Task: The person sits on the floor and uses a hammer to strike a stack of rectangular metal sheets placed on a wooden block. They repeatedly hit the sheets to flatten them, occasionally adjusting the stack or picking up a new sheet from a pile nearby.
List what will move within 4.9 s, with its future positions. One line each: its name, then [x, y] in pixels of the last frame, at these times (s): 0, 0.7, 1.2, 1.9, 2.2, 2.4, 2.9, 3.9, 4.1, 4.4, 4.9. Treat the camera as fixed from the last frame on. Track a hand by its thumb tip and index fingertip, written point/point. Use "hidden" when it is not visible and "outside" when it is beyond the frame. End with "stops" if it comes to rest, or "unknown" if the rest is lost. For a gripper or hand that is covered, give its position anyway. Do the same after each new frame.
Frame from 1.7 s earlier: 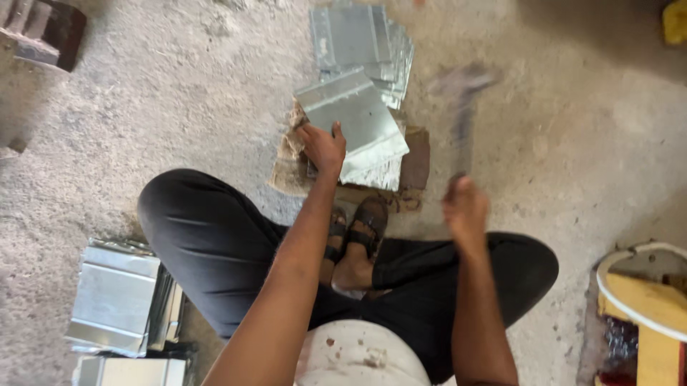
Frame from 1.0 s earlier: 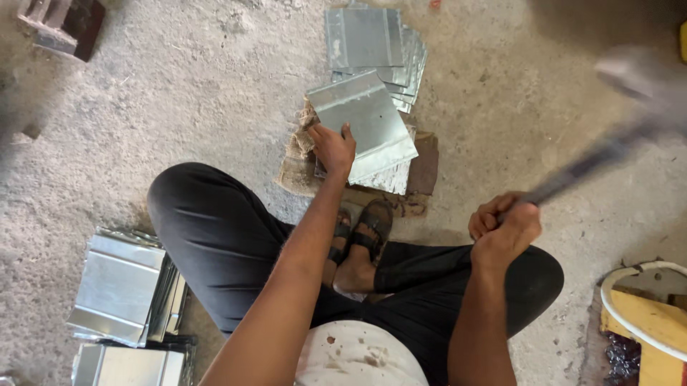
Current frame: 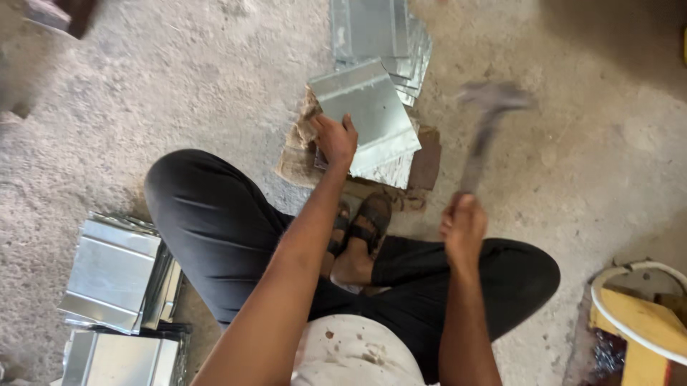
ball-peen hammer: [482, 139] [434, 174] [416, 201] [514, 176] [432, 169] [473, 136] [425, 160] [419, 169] [550, 165] [407, 182] [412, 176]
ridged rectangular metal sheet: [364, 116] [364, 112] [354, 130] [358, 123] stops
left hand: [348, 115]/[326, 117] [348, 113]/[328, 118] [357, 179]/[329, 173] [370, 117]/[367, 92] stops
right hand: [470, 204]/[453, 213] [426, 214]/[419, 228] [416, 232]/[410, 239] [484, 223]/[459, 219] [426, 202]/[422, 212] [466, 196]/[448, 205] [436, 204]/[423, 217] [426, 202]/[417, 215] [499, 216]/[479, 212] [410, 211]/[408, 221] [413, 204]/[412, 217]

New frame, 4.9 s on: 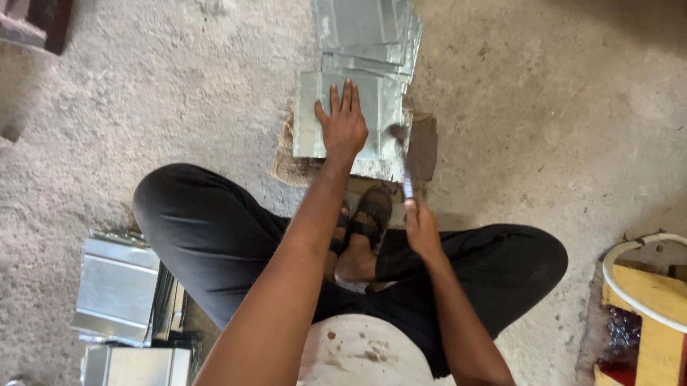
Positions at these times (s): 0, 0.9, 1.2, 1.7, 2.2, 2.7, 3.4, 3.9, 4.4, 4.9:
ball-peen hammer: [406, 169] [397, 179] [436, 185] [396, 179] [407, 173] [415, 180] [428, 119] [400, 135] [412, 149] [397, 176]
ridged rectangular metal sheet: [349, 116] [348, 117] [349, 117] [346, 115] [345, 108] [346, 119] [353, 139] [353, 130] [349, 114] [345, 117]
left hand: [354, 115]/[352, 85] [350, 114]/[348, 83] [351, 109]/[349, 79] [350, 110]/[346, 80] [349, 108]/[346, 79] [349, 111]/[347, 81] [356, 138]/[354, 108] [359, 122]/[355, 93] [353, 110]/[350, 79] [348, 106]/[344, 77]
right hand: [408, 199]/[408, 211] [403, 205]/[405, 210] [421, 216]/[418, 204] [404, 206]/[404, 216] [416, 207]/[410, 222] [419, 212]/[411, 230] [423, 166]/[414, 171] [408, 160]/[404, 169] [415, 188]/[405, 196] [410, 208]/[404, 223]

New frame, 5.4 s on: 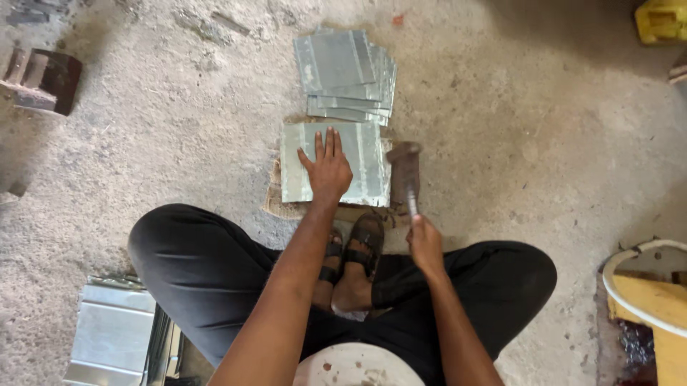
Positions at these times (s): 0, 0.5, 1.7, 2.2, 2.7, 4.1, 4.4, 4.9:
ball-peen hammer: [410, 187] [412, 200] [426, 213] [426, 196] [419, 183] [383, 189] [381, 184] [382, 183]
ridged rectangular metal sheet: [332, 162] [329, 147] [339, 63] stops
ridged rectangular metal sheet: [111, 338] [111, 338] [111, 338] hidden hidden [140, 346] [137, 342] [139, 341]
left hand: [343, 155]/[336, 130] [338, 146]/[332, 122] [282, 66]/[265, 50] [332, 151]/[317, 129] [349, 175]/[339, 154] [172, 360]/[160, 378] [180, 341]/[167, 356] [187, 347]/[179, 343]
right hand: [418, 213]/[411, 231] [415, 232]/[408, 246] [410, 230]/[414, 241] [401, 211]/[403, 223] [402, 214]/[401, 224] [394, 201]/[407, 191] [390, 202]/[401, 191] [386, 204]/[398, 194]

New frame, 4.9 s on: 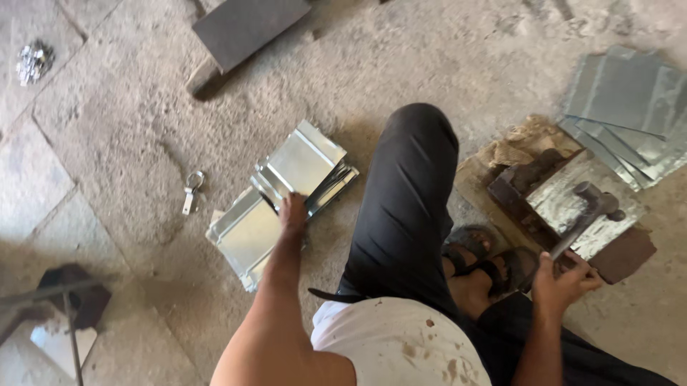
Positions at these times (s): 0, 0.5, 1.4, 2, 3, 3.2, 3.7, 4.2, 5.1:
ball-peen hammer: [570, 234] [542, 293] [542, 293] [542, 293] [574, 275] [574, 275] outside outside [644, 350]
ridged rectangular metal sheet: [299, 164] [302, 142] [549, 219] [554, 211] [553, 163] [557, 164] [563, 166] [569, 162] [566, 171]
left hand: [303, 199]/[300, 192] [288, 137]/[292, 146] [548, 131]/[518, 151] [521, 154]/[518, 144] [532, 116]/[521, 119] [535, 118]/[525, 120] [536, 121]/[529, 120] [534, 122]/[531, 117] [530, 132]/[528, 125]
right hand: [547, 253]/[567, 257] [593, 284]/[660, 308] [588, 308]/[610, 287] [592, 276]/[581, 267] [551, 297]/[528, 305] [552, 300]/[527, 305] outside/[607, 369] outside/[665, 381] [597, 328]/[578, 322]

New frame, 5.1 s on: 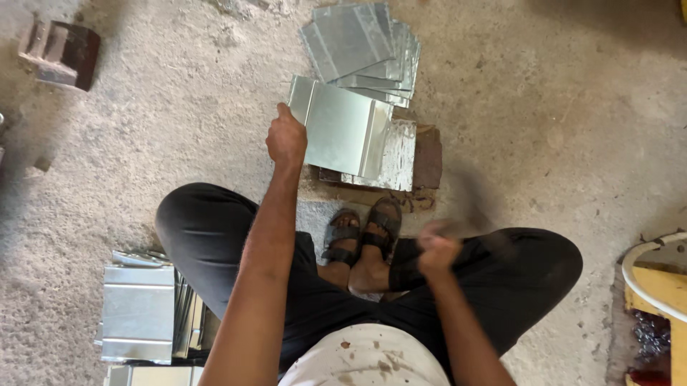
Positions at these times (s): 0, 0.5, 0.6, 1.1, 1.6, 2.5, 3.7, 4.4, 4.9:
ball-peen hammer: [467, 223] [622, 293] [518, 254] [641, 262] [507, 159] [613, 290] [629, 199] [509, 151] [587, 136]
ridged rectangular metal sheet: [339, 127] [336, 131] [336, 132] [341, 137] [345, 144] [343, 146] [342, 154] stops
left hand: [289, 121]/[284, 114] [288, 122]/[284, 118] [287, 125]/[284, 121] [294, 126]/[291, 123] [295, 130]/[293, 126] [295, 134]/[294, 131] [295, 140]/[294, 137] [296, 149]/[294, 145] [329, 147]/[292, 143]
right hand: [437, 232]/[429, 232] [561, 280]/[528, 248] [472, 237]/[458, 231] [585, 270]/[541, 236] [502, 218]/[471, 215] [506, 236]/[481, 223] [552, 226]/[513, 209] [472, 186]/[449, 187] [529, 198]/[497, 189]

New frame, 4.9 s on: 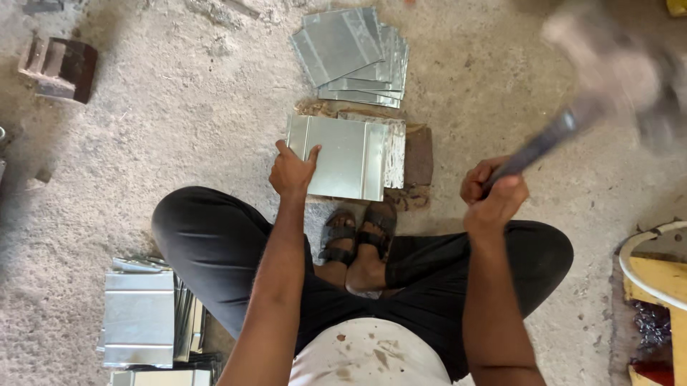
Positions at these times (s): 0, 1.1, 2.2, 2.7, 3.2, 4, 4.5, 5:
ball-peen hammer: [564, 127] [467, 135] [423, 155] [420, 163] [453, 173] [425, 155] [424, 173] [400, 183]
left hand: [319, 148]/[282, 147] [323, 144]/[279, 130] [359, 148]/[359, 124] [358, 145]/[355, 120] stops
right hand: [513, 189]/[483, 182] [465, 190]/[447, 197] [418, 170]/[420, 181] [422, 177]/[416, 185] [434, 189]/[423, 192] [430, 180]/[427, 195] [426, 194]/[424, 212] [404, 203]/[408, 215]

